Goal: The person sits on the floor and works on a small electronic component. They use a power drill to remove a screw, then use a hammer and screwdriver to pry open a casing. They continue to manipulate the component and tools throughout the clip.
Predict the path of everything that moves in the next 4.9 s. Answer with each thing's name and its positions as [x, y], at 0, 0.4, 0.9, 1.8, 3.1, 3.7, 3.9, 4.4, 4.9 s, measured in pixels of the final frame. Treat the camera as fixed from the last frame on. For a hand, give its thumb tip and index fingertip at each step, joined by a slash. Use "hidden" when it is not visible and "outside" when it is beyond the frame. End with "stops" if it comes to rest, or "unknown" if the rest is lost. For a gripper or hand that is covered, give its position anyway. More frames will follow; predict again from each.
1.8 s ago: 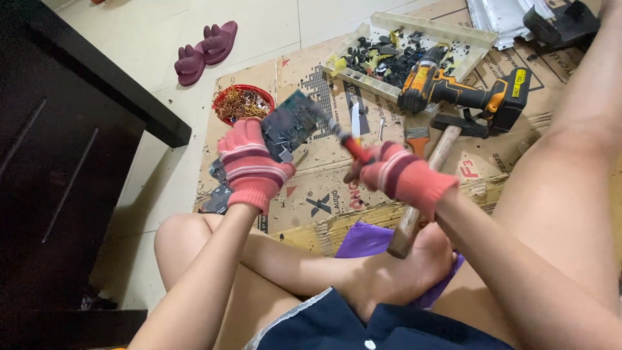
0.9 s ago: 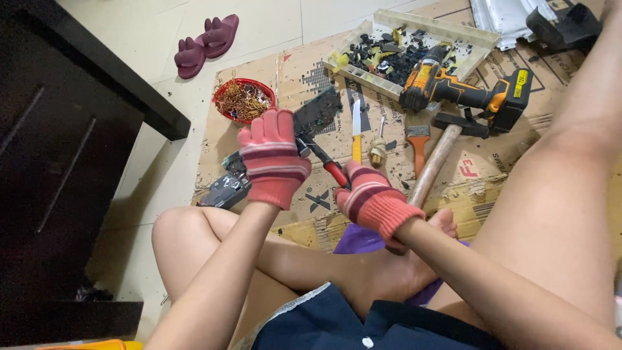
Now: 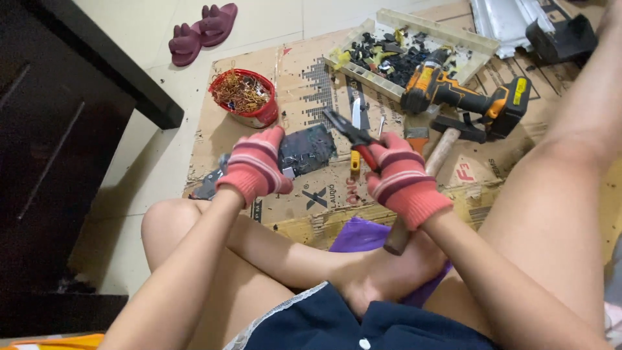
circuit board: [290, 156] [294, 176] [299, 167] [305, 179] [302, 178] [305, 181] [304, 182] [302, 183] [301, 187]
red and black pliers: [356, 139] [347, 147] [248, 79] [399, 137] stops
screwdriver with wrapped handle: [381, 126] [381, 126] [381, 126] [377, 141] [339, 198] [335, 206] [339, 207] [332, 204] [331, 201]
left hand: [287, 188]/[283, 136] [301, 197]/[289, 160] [309, 183]/[296, 146] [315, 197]/[300, 165] [304, 171]/[302, 171] [306, 179]/[304, 171] stops
right hand: [363, 172]/[365, 149] [360, 174]/[362, 163] [273, 91]/[279, 85] [364, 149]/[378, 144] [336, 201]/[339, 197] [331, 212]/[336, 207] [336, 208]/[344, 204] [332, 201]/[338, 200] [328, 194]/[335, 193]

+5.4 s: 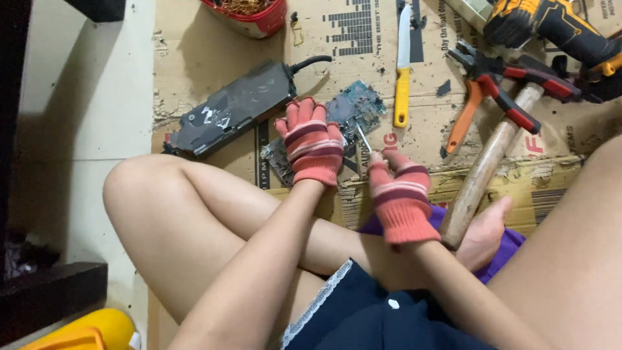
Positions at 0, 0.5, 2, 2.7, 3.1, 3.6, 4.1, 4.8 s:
screwdriver with wrapped handle: [372, 154] [375, 168] [362, 155] [372, 153] [370, 177] [369, 180] [363, 183] [368, 183]
right hand: [375, 160]/[378, 155] [381, 171]/[382, 170] [363, 169]/[364, 156] [372, 153]/[375, 147] [379, 179]/[376, 177] [375, 180]/[375, 180] [373, 184]/[374, 184] [376, 179]/[373, 180]

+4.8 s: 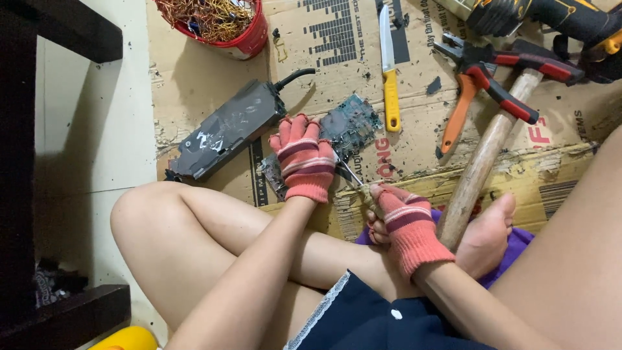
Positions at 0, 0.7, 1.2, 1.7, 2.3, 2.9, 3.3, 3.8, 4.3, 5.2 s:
circuit board: [323, 144] [323, 143] [323, 143] [323, 142] [321, 143] [323, 145] [325, 140] [323, 145] [322, 144] [341, 140]
screwdriver with wrapped handle: [364, 191] [365, 188] [364, 189] [364, 189] [363, 190] [356, 178] [386, 158] [363, 180] [368, 172] [453, 157]
left hand: [325, 144]/[320, 126] [325, 143]/[321, 124] [326, 144]/[321, 126] [326, 144]/[320, 125] [326, 145]/[321, 125] [326, 144]/[323, 125] [324, 144]/[327, 127] [321, 139]/[324, 125] [320, 144]/[324, 122] [365, 128]/[348, 117]
right hand: [372, 186]/[370, 186] [373, 189]/[371, 188] [371, 188]/[373, 188] [371, 188]/[371, 186] [371, 188]/[370, 186] [357, 192]/[358, 181] [384, 168]/[385, 159] [373, 182]/[371, 176] [376, 175]/[376, 171] [457, 160]/[451, 140]

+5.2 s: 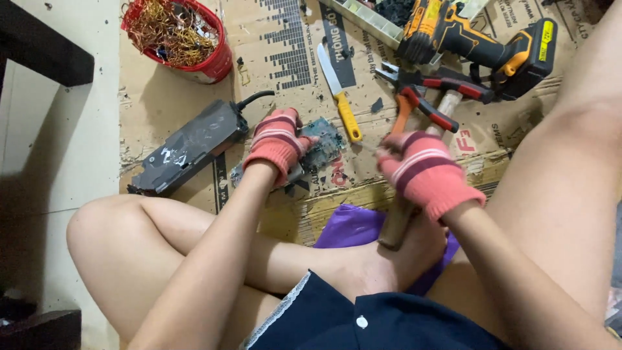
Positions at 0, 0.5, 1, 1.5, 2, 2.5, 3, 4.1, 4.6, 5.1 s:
circuit board: [294, 151] [275, 157] [229, 124] [239, 107] [285, 99] [294, 97] [294, 96] [287, 91] stops
screwdriver with wrapped handle: [385, 160] [361, 157] stops
orange and black cordless drill: [468, 44] [447, 41] [462, 57] [498, 54] [407, 189] [407, 202] [409, 202] [403, 177] [400, 184] [400, 198]
left hand: [313, 140]/[299, 131] [289, 130]/[282, 128] [224, 141]/[192, 109] [222, 106]/[204, 77] [256, 117]/[258, 109] [268, 118]/[268, 109] [272, 118]/[271, 108] [278, 116]/[274, 106] [279, 114]/[274, 101] [277, 114]/[272, 101]
right hand: [385, 161]/[382, 147] [421, 83]/[423, 74] [427, 54]/[433, 54] [460, 68]/[459, 72] [409, 159]/[400, 160] [400, 163]/[399, 175] [400, 163]/[401, 174] [387, 153]/[390, 150] [387, 157]/[388, 154] [397, 168]/[390, 165]

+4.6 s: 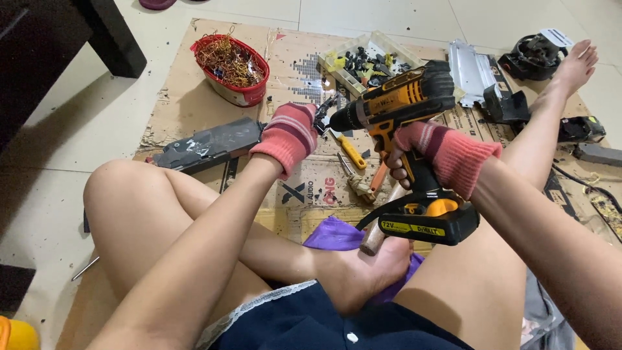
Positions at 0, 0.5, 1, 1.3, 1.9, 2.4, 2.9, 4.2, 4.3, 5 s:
right hand: [393, 154]/[393, 155] [400, 158]/[395, 157] [399, 159]/[393, 157] [397, 161]/[394, 162] [402, 151]/[397, 156] [395, 150]/[397, 153] [400, 156]/[400, 157] [402, 164]/[396, 164] [402, 162]/[396, 164] [404, 158]/[398, 160]

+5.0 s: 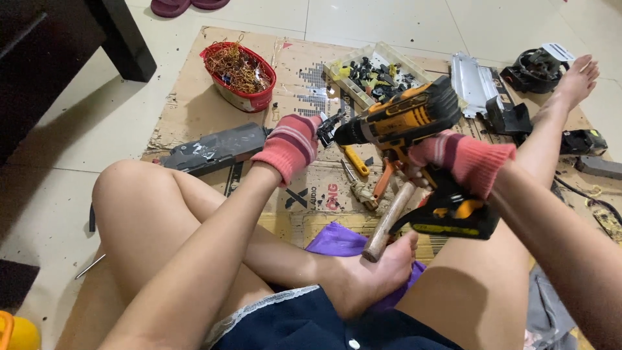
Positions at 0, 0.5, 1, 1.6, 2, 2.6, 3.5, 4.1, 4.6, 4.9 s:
circuit board: [328, 127] [327, 133] [326, 131] [328, 135] [311, 124] [306, 136] [307, 140] [314, 136] [278, 148] [255, 157]
orange and black cordless drill: [424, 154] [425, 145] [422, 152] [423, 161] [450, 155] [443, 147] stops
left hand: [313, 128]/[316, 115] [306, 129]/[309, 115] [307, 129]/[311, 113] [307, 132]/[312, 117] [298, 141]/[302, 127] [306, 154]/[301, 136] [305, 160]/[299, 138] [307, 161]/[302, 143] [279, 161]/[269, 146] [252, 168]/[242, 161]
right hand: [407, 166]/[400, 168] [407, 162]/[400, 154] [418, 176]/[410, 163] [422, 168]/[409, 140] [443, 170]/[430, 135] [386, 130]/[391, 119] [316, 143]/[319, 142] [320, 158]/[331, 149] [335, 142]/[338, 143] [291, 99]/[303, 100]

